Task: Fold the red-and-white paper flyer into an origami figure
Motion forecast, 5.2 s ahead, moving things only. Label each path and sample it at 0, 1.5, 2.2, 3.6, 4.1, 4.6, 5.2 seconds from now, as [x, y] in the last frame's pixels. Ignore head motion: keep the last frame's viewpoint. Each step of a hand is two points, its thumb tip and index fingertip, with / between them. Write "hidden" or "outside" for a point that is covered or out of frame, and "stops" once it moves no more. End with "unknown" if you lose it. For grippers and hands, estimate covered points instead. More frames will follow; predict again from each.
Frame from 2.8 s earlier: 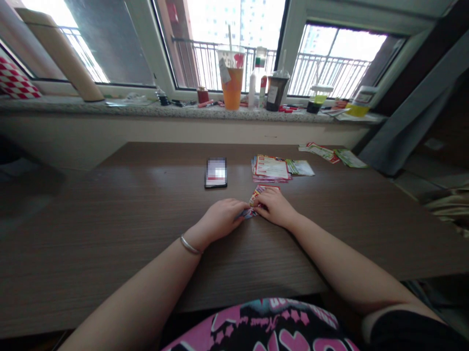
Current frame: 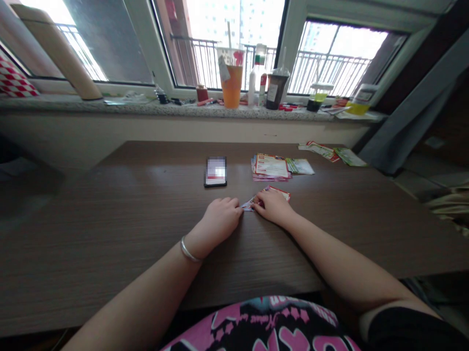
left hand: [237, 214]/[239, 216] [243, 217]/[243, 218] [248, 222]/[250, 218] [250, 225]/[251, 205] stops
right hand: [253, 204]/[258, 205] [254, 202]/[254, 194] [253, 208]/[252, 200] [251, 221]/[254, 202] [257, 207]/[257, 199] [261, 200]/[260, 192] [263, 194]/[264, 190]

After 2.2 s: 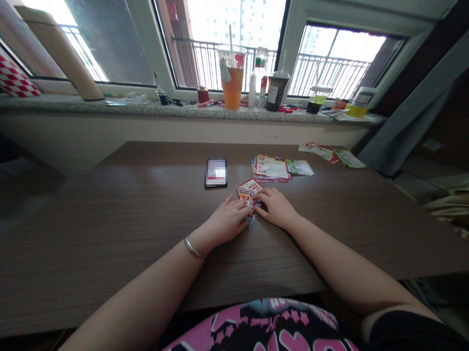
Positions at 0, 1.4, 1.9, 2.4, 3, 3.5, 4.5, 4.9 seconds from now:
left hand: [249, 221]/[251, 217] [251, 224]/[252, 204] [251, 224]/[253, 205] [251, 225]/[255, 205] [251, 226]/[255, 206] [251, 224]/[255, 206] [250, 214]/[257, 202] [254, 215]/[257, 200]
right hand: [254, 207]/[253, 199] [251, 220]/[254, 202] [257, 207]/[257, 198] [261, 200]/[261, 192] [264, 194]/[264, 190] [266, 188]/[267, 190] [255, 216]/[261, 189] [255, 229]/[258, 192]

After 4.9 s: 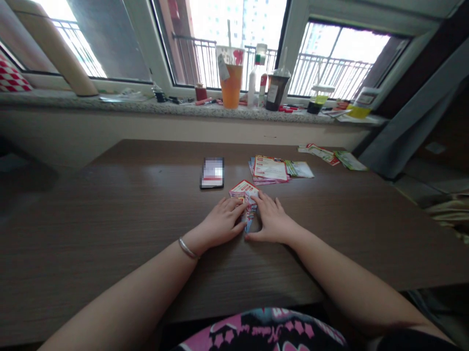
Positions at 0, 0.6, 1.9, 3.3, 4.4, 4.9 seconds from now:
left hand: [245, 223]/[249, 206] [247, 235]/[246, 203] [246, 225]/[238, 192] [224, 211]/[221, 199] [241, 219]/[245, 217] [244, 236]/[250, 212]
right hand: [246, 239]/[251, 196] [249, 228]/[250, 191] [254, 217]/[251, 192] [253, 219]/[249, 191] [265, 211]/[261, 202] [259, 211]/[257, 210]

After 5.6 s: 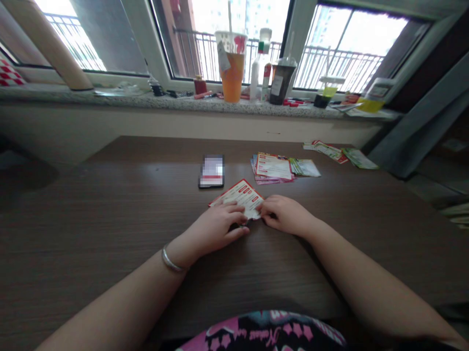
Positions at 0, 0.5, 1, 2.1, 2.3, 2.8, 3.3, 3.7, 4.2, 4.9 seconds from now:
left hand: [248, 231]/[249, 225] [243, 219]/[240, 225] [235, 212]/[232, 218] [230, 210]/[230, 210] [229, 209]/[232, 210] [233, 221]/[237, 213] [236, 222]/[237, 211] [238, 223]/[239, 209] [237, 223]/[241, 207] [241, 229]/[249, 213]
right hand: [265, 216]/[263, 220] [262, 220]/[260, 224] [259, 216]/[256, 216] [254, 216]/[247, 215] [253, 216]/[247, 214] [252, 213]/[248, 211] [253, 212]/[251, 212] [252, 212]/[250, 212] [258, 212]/[253, 212] [256, 217]/[251, 215]

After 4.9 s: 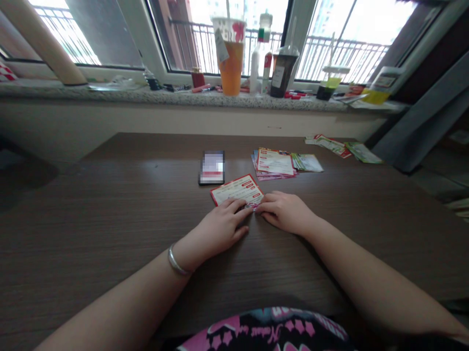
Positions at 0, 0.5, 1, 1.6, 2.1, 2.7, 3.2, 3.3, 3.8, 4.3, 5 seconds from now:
left hand: [248, 227]/[256, 210] [249, 226]/[256, 211] [248, 226]/[254, 212] [248, 225]/[254, 212] [249, 226]/[254, 212] [251, 227]/[255, 214] [251, 225]/[258, 210] [251, 225]/[258, 210] [247, 226]/[253, 215] [240, 224]/[246, 218] [230, 223]/[234, 224]
right hand: [264, 213]/[257, 212] [262, 213]/[256, 212] [263, 210]/[260, 211] [272, 210]/[272, 213] [281, 209]/[279, 213] [274, 205]/[269, 206] [263, 213]/[260, 214] [263, 213]/[260, 214] [262, 212]/[260, 214] [265, 213]/[262, 214] [266, 212]/[263, 214]

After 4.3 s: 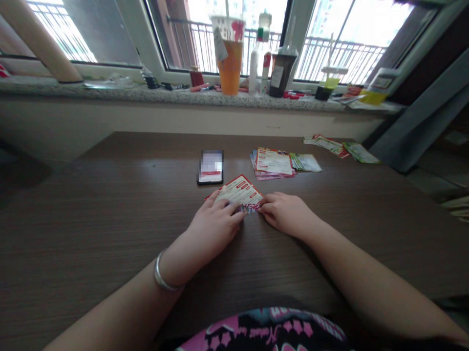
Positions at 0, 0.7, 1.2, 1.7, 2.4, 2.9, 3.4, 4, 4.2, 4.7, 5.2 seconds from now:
red-and-white paper flyer: [239, 195] [240, 196] [241, 197] [241, 197] [246, 202] [245, 213] [245, 204] [253, 202] [256, 198] [258, 199] [262, 198]
left hand: [238, 224]/[245, 218] [229, 223]/[233, 224] [226, 223]/[230, 228] [230, 219]/[224, 222] [239, 215]/[239, 207] [239, 223]/[239, 209] [236, 214]/[238, 201] [244, 220]/[246, 204] [245, 218]/[245, 209] [242, 212]/[241, 211] [246, 208]/[252, 204]
right hand: [263, 213]/[261, 214] [265, 212]/[262, 214] [267, 213]/[264, 214] [267, 213]/[265, 215] [268, 198]/[260, 194] [273, 203]/[258, 200] [258, 234]/[248, 213] [262, 218]/[257, 220] [264, 212]/[263, 216] [264, 202]/[263, 204] [269, 197]/[269, 200]

